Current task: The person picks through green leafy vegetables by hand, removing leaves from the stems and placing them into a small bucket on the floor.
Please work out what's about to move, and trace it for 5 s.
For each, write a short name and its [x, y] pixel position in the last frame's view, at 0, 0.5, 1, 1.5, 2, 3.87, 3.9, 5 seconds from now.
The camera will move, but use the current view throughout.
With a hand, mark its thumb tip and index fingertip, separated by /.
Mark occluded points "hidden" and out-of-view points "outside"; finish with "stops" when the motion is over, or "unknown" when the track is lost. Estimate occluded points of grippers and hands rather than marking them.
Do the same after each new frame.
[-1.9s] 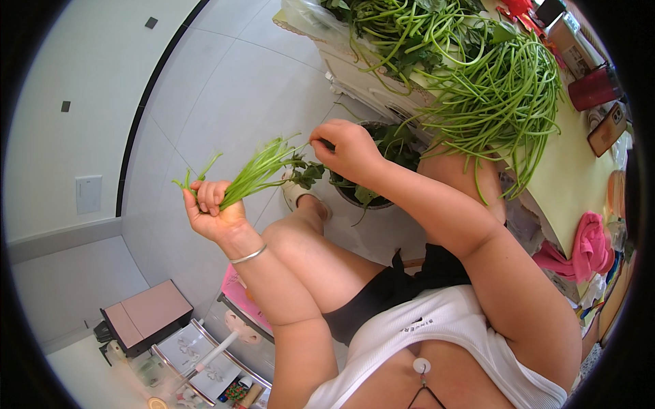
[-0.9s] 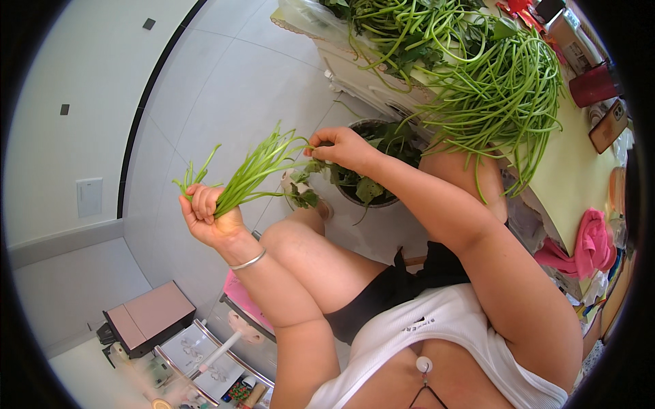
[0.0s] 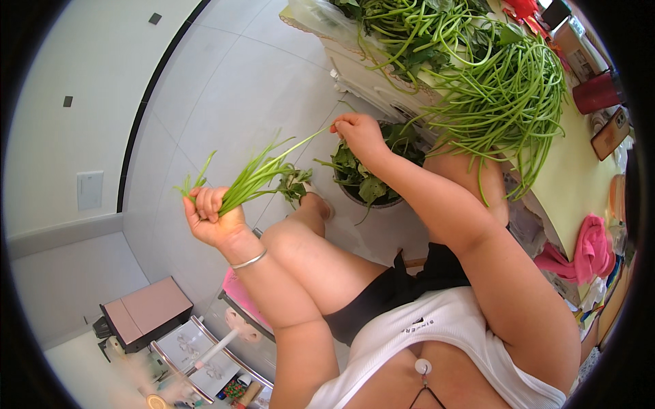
bunch of green stems: [242, 186] [243, 181] [255, 172] [276, 174] [286, 165] [222, 198] [224, 202] [248, 175]
left hand: [181, 198]/[187, 197] [184, 195]/[191, 195] [195, 180]/[202, 179] [226, 163]/[237, 164] [243, 151]/[258, 157] [168, 213]/[173, 211] [167, 215]/[174, 213] [268, 181]/[264, 180]
right hand: [338, 125]/[333, 128] [313, 186]/[297, 170] [304, 185]/[294, 184] [317, 164]/[323, 168] [324, 148]/[330, 158] [331, 155]/[328, 157] [332, 155]/[330, 158] [352, 161]/[354, 151]

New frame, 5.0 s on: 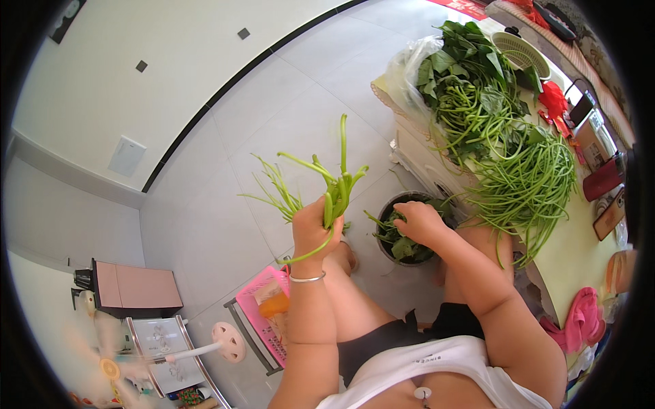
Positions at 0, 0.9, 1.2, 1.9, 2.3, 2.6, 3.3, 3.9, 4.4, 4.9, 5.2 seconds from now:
bunch of green stems: [325, 199] [380, 189] [424, 159] [569, 178] hidden hidden hidden hidden hidden hidden hidden
left hand: [340, 210]/[337, 208] [387, 196]/[382, 186] [445, 171]/[437, 163] [583, 176]/[572, 166] [578, 129]/[567, 122] [530, 94]/[533, 103] [564, 192]/[566, 189] [550, 208]/[542, 202] [557, 187]/[553, 187] [550, 205]/[545, 204] [560, 196]/[554, 195]
right hand: [398, 218]/[401, 211] [437, 163]/[430, 169] [397, 176]/[392, 181] [392, 177]/[386, 179] [397, 183]/[392, 185] [394, 186]/[390, 188] [426, 189]/[411, 180] [446, 193]/[428, 189] [405, 192]/[397, 196] [388, 207]/[381, 206] [377, 209]/[371, 206]

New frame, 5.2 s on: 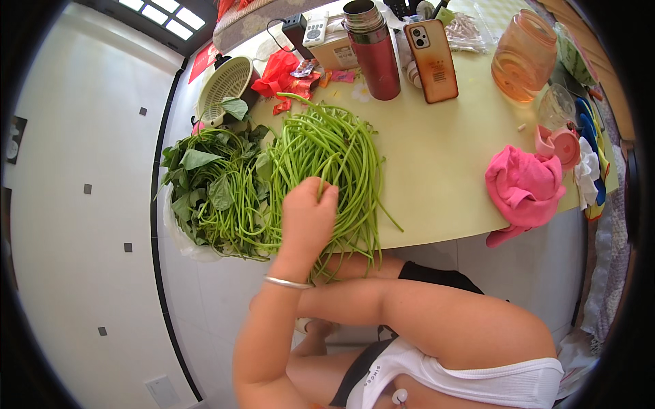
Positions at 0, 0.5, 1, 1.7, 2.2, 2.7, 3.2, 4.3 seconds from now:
small leafy sprig: hidden hidden [296, 313] [296, 313] [296, 313] [296, 313] [298, 311] [243, 288]
few thin green stems: [323, 179] [209, 184] [195, 310] [314, 290] [311, 291] hidden hidden hidden
left hand: [331, 186]/[326, 191] [154, 217]/[166, 231] [167, 335]/[179, 342] [326, 310]/[316, 303] [339, 282]/[325, 274] [281, 316]/[281, 318] [296, 317]/[296, 317] [246, 309]/[243, 305]
right hand: [269, 317]/[266, 317] [275, 310]/[272, 309] [260, 319]/[261, 315] [252, 276]/[245, 275] [247, 279]/[242, 280] [248, 282]/[244, 283] [251, 278]/[248, 280] [271, 315]/[268, 309]

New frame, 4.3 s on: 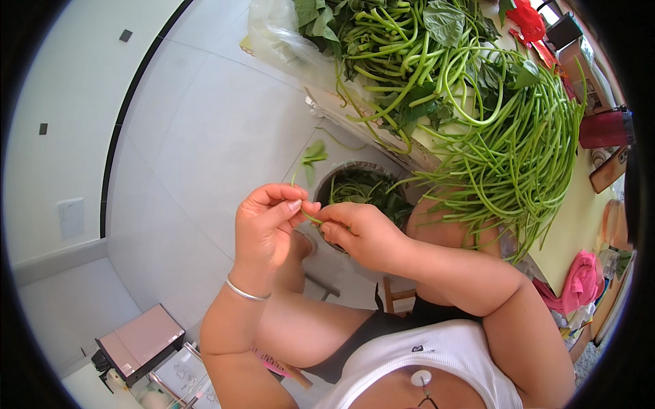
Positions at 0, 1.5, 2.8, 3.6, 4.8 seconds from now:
single curved green stem: [337, 140] [331, 161] [298, 221] hidden hidden
left hand: [293, 202]/[293, 193] [318, 173]/[323, 167] [287, 236]/[274, 236] [326, 202]/[327, 200] [220, 200]/[226, 197]
right hand: [327, 234]/[322, 219] [343, 294]/[324, 267] [348, 193]/[323, 182] [356, 171]/[340, 160] [439, 243]/[427, 236]

